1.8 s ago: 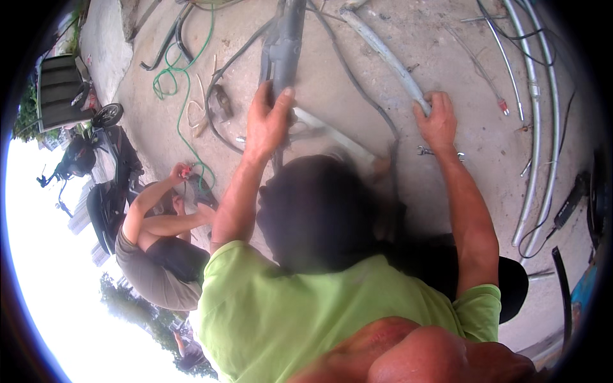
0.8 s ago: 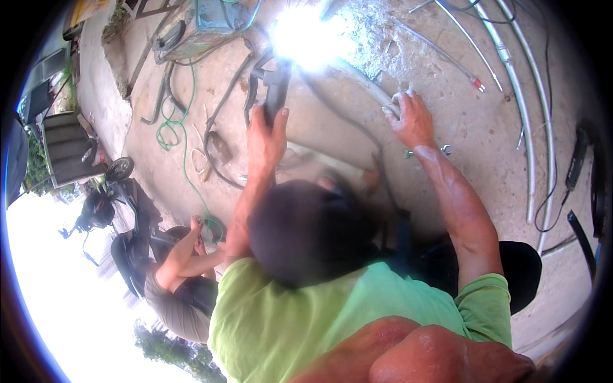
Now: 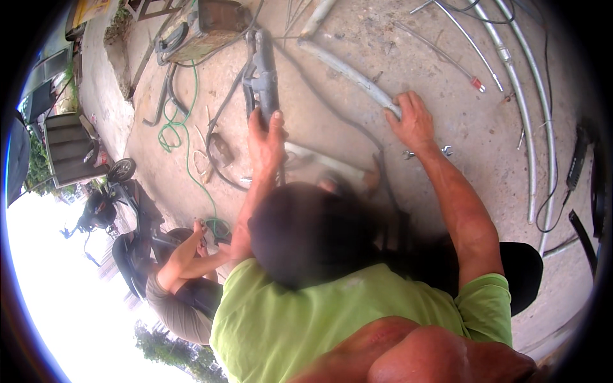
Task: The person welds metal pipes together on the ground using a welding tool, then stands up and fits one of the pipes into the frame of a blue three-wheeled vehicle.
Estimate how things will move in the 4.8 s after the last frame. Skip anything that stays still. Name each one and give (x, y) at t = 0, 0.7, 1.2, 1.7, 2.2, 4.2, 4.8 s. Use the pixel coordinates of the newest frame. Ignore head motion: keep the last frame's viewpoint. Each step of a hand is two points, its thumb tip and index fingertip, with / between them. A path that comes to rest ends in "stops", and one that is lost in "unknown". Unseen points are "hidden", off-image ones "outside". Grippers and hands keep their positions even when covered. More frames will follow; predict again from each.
black welding electrode holder: (265, 79) (254, 85) (258, 103) (256, 93) (257, 93) (256, 91) (259, 88)
left hand: (278, 112)/(263, 110) (265, 110)/(273, 114) (257, 112)/(273, 113) (263, 110)/(273, 114) (266, 109)/(273, 113) (261, 103)/(273, 104) (275, 112)/(277, 115)

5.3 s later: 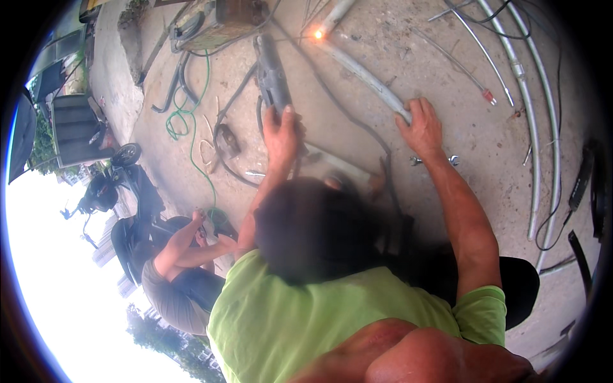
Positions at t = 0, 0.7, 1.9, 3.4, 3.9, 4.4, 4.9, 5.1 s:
black welding electrode holder: (273, 81) (278, 94) (273, 85) (288, 81) (288, 81) (287, 83) (286, 78) (282, 84)

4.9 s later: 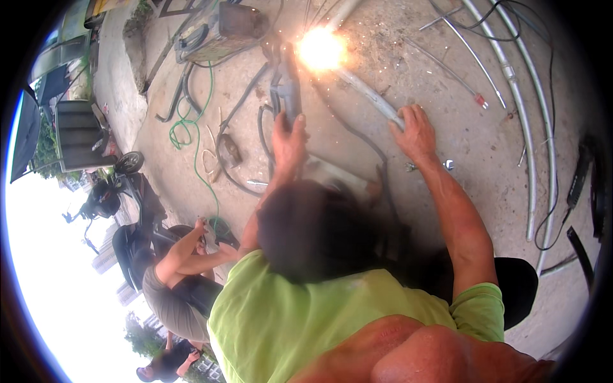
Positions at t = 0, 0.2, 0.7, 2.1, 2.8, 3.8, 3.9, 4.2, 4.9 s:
black welding electrode holder: (287, 90) (283, 96) (280, 89) (326, 95) (322, 91) (281, 82) (280, 82) (290, 75) (300, 89)
left hand: (302, 117)/(288, 112) (298, 115)/(292, 114) (289, 119)/(286, 117) (316, 123)/(303, 101) (311, 122)/(298, 103) (286, 102)/(293, 109) (285, 103)/(292, 109) (295, 107)/(290, 107) (304, 109)/(290, 100)

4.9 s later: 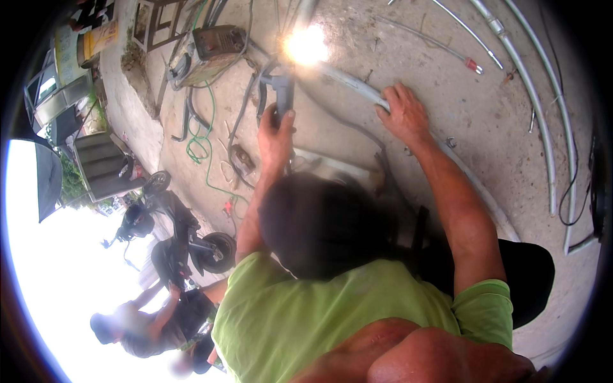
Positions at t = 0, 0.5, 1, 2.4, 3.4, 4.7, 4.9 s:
black welding electrode holder: (284, 94) (286, 84) (288, 86) (308, 97) (303, 98) (293, 115) (292, 117)
left hand: (290, 114)/(278, 106) (293, 114)/(279, 106) (295, 115)/(280, 107) (307, 124)/(290, 108) stops

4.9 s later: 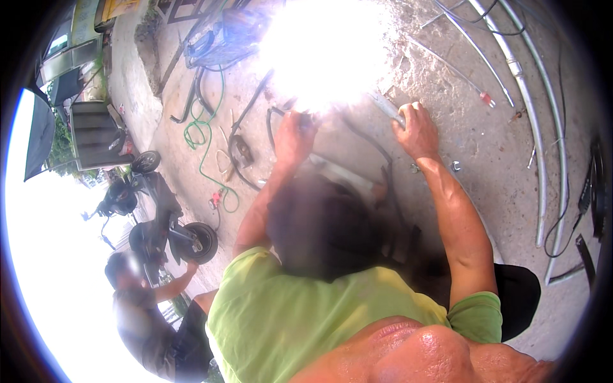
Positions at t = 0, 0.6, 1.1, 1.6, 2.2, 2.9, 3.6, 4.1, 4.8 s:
black welding electrode holder: (307, 116) (330, 99) (323, 95) (323, 94) (315, 101) (320, 97) (327, 98) (323, 96) (321, 94)

